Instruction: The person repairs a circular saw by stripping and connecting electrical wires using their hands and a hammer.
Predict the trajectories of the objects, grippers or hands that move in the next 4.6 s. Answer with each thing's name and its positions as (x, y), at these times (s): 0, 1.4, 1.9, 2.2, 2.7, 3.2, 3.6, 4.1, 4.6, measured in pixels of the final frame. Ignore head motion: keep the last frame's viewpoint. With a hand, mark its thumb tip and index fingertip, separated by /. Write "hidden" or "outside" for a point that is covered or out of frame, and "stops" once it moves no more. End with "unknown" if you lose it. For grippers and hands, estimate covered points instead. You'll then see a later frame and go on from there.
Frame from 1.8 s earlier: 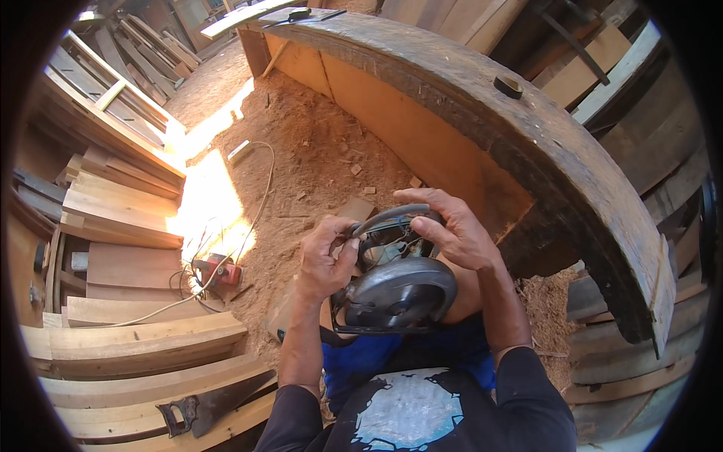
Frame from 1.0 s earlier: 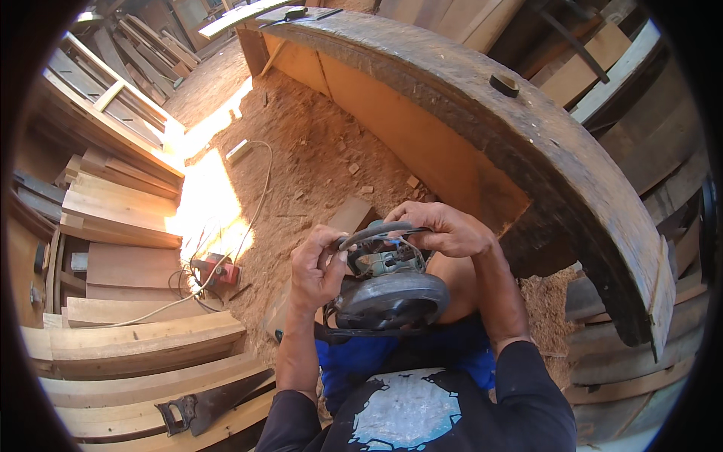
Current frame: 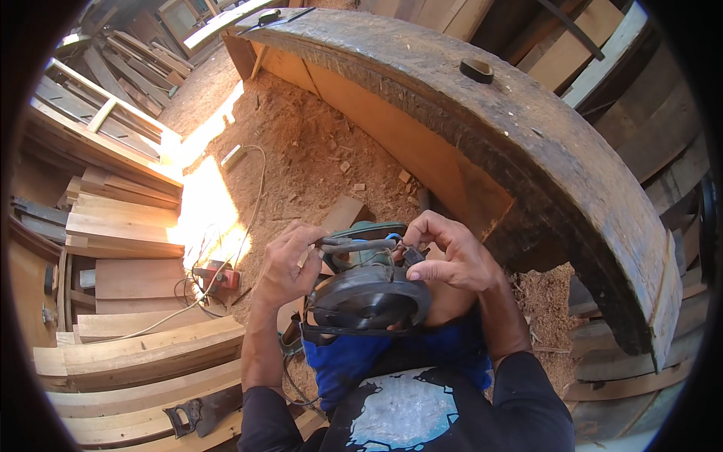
circular saw: (367, 293) (364, 287) (363, 287) (365, 280) (351, 298) (352, 303) (357, 289) (351, 294) (356, 288)
grey power cord: (354, 246) (329, 248) (318, 273) (312, 247) (271, 300) (262, 319) (264, 280) (301, 270) (312, 247)
left hand: (314, 250)/(323, 233) (325, 254)/(327, 245) (323, 248)/(323, 245) (331, 236)/(332, 244) (290, 277)/(297, 282) (278, 293)/(286, 294) (286, 261)/(294, 268) (316, 253)/(316, 262) (324, 255)/(328, 249)
right hand: (409, 276)/(404, 242) (402, 258)/(384, 225) (401, 253)/(381, 229) (405, 248)/(390, 222) (391, 269)/(392, 277) (385, 272)/(390, 270) (391, 239)/(390, 211) (311, 296)/(270, 236) (318, 238)/(320, 224)

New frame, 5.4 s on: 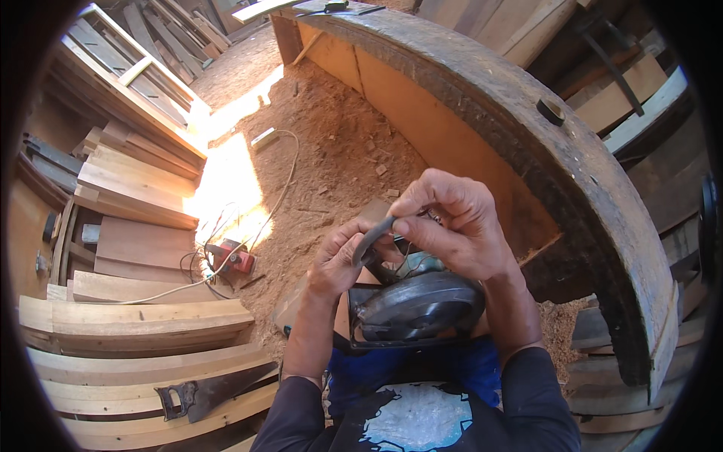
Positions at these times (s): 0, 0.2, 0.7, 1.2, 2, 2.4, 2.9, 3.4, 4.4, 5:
circular saw: (416, 301) (417, 296) (424, 294) (427, 294) (427, 296) (427, 293) (426, 292) (430, 295) stops
grey power cord: (374, 234) (382, 216) (394, 233) (405, 242) (395, 247) (403, 240) (416, 228) (415, 236) (413, 242) (409, 249)
left hand: (352, 235)/(384, 230) (348, 244)/(381, 240) (356, 251)/(381, 254) (355, 242)/(381, 248) (355, 243)/(383, 252) (356, 232)/(385, 234) (389, 239)/(396, 230) (370, 241)/(389, 251) (357, 240)/(378, 248) (356, 246)/(377, 249)
right hand: (401, 224)/(405, 219) (413, 198)/(421, 198) (431, 227)/(421, 223) (445, 230)/(435, 221) (436, 236)/(416, 219) (443, 232)/(434, 225) (458, 213)/(453, 216) (450, 222)/(442, 227) (450, 227)/(446, 230) (453, 237)/(433, 232)

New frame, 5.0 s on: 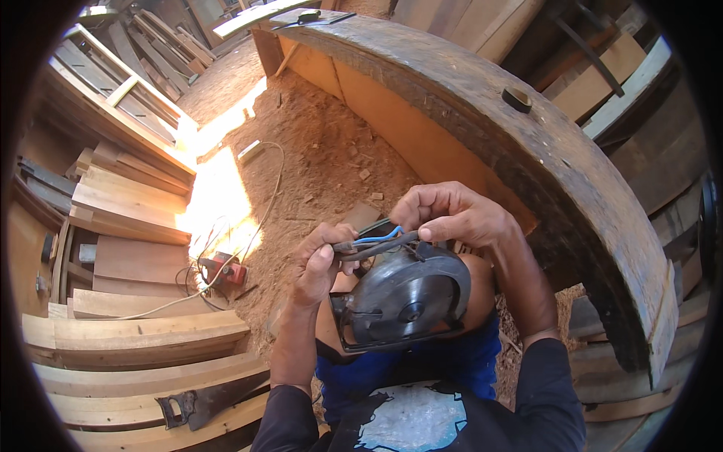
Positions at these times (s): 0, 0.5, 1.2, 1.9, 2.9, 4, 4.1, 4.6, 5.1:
circular saw: (404, 289) (405, 289) (405, 293) (410, 294) (412, 294) (419, 294) stops
grey power cord: (378, 249) (393, 242) (401, 234) (404, 239) (420, 240) (424, 240) (422, 243) (434, 231) (443, 228)
left hand: (327, 249)/(350, 251) (346, 244)/(370, 237) (383, 255)/(370, 191) (376, 256)/(385, 242) (381, 258)/(392, 238) (383, 249)/(400, 230) (376, 246)/(394, 230) (396, 249)/(399, 237) (406, 245)/(412, 234)
right hand: (420, 234)/(401, 231) (445, 229)/(428, 229) (454, 221)/(433, 225) (455, 230)/(435, 229) (482, 221)/(458, 224) (485, 228)/(464, 230) (485, 231)/(463, 231) (487, 223)/(472, 225) (488, 223)/(476, 227)

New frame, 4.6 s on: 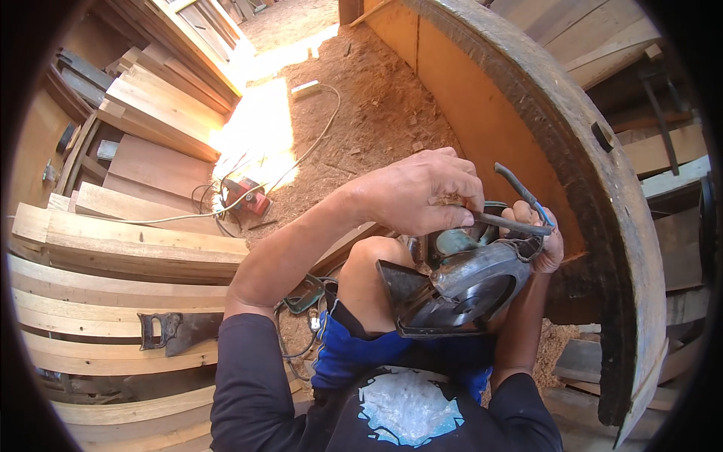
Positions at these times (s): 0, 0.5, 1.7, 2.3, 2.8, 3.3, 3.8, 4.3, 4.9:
grey power cord: (503, 223) (512, 223) (442, 215) (426, 216) (433, 219) (481, 234) (489, 238) (488, 236) (485, 230)
left hand: (465, 227)/(470, 216) (478, 227)/(485, 217) (388, 217)/(401, 205) (377, 225)/(392, 220) (385, 237)/(385, 228) (412, 228)/(414, 171) (452, 218)/(499, 179) (489, 201)/(501, 189) (448, 212)/(456, 205)
right hand: (548, 234)/(535, 230) (549, 234)/(536, 234) (550, 227)/(542, 233) (547, 228)/(540, 233) (545, 232)/(533, 232) (544, 233)/(527, 232) (543, 235)/(529, 236) (544, 230)/(530, 232) (541, 228)/(519, 217)

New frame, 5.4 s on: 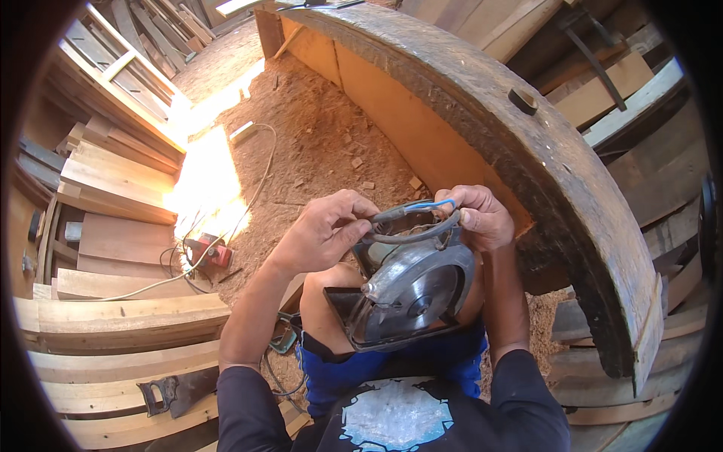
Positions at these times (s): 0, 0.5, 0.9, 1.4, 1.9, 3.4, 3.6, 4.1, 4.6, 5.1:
grey power cord: (416, 236) (410, 235) (410, 212) (418, 210) (419, 219) (399, 224) (400, 224) (403, 224) (391, 226) (392, 220)
left hand: (365, 228)/(375, 218) (360, 239)/(372, 226) (365, 230)/(373, 212) (378, 224)/(380, 207) (377, 233)/(379, 211) (356, 236)/(350, 225) (356, 234)/(350, 225) (358, 234)/(353, 221) (349, 234)/(346, 225) (349, 232)/(349, 220)
right hand: (469, 215)/(445, 210) (464, 207)/(442, 205) (465, 202)/(443, 199) (472, 206)/(454, 201) (468, 210)/(452, 205) (453, 218)/(436, 221) (455, 219)/(435, 215) (458, 225)/(436, 215) (446, 228)/(422, 217) (441, 220)/(421, 209)

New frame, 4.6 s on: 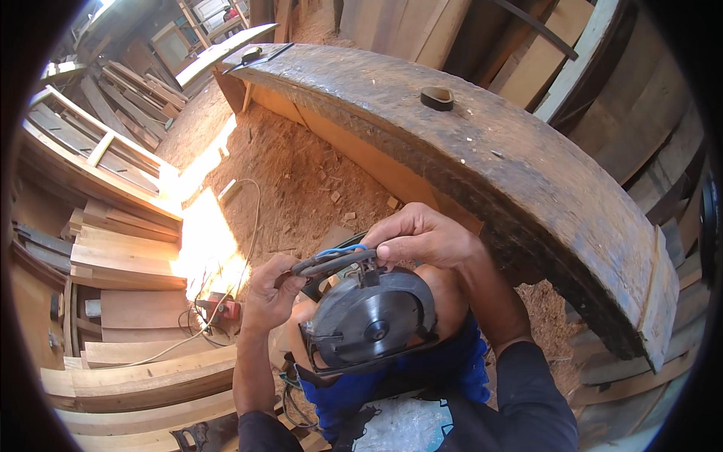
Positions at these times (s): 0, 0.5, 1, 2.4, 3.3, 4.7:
grey power cord: (337, 263) (338, 258) (336, 260) (358, 259) (364, 283) (361, 259)
left hand: (307, 277)/(304, 269) (306, 275)/(305, 265) (305, 275)/(304, 268) (319, 278)/(320, 265) (319, 279)/(322, 276) (324, 275)/(319, 252)
right hand: (381, 256)/(359, 250) (379, 248)/(358, 242) (378, 254)/(363, 253) (403, 241)/(394, 242) (411, 244)/(395, 255) (410, 235)/(391, 239)

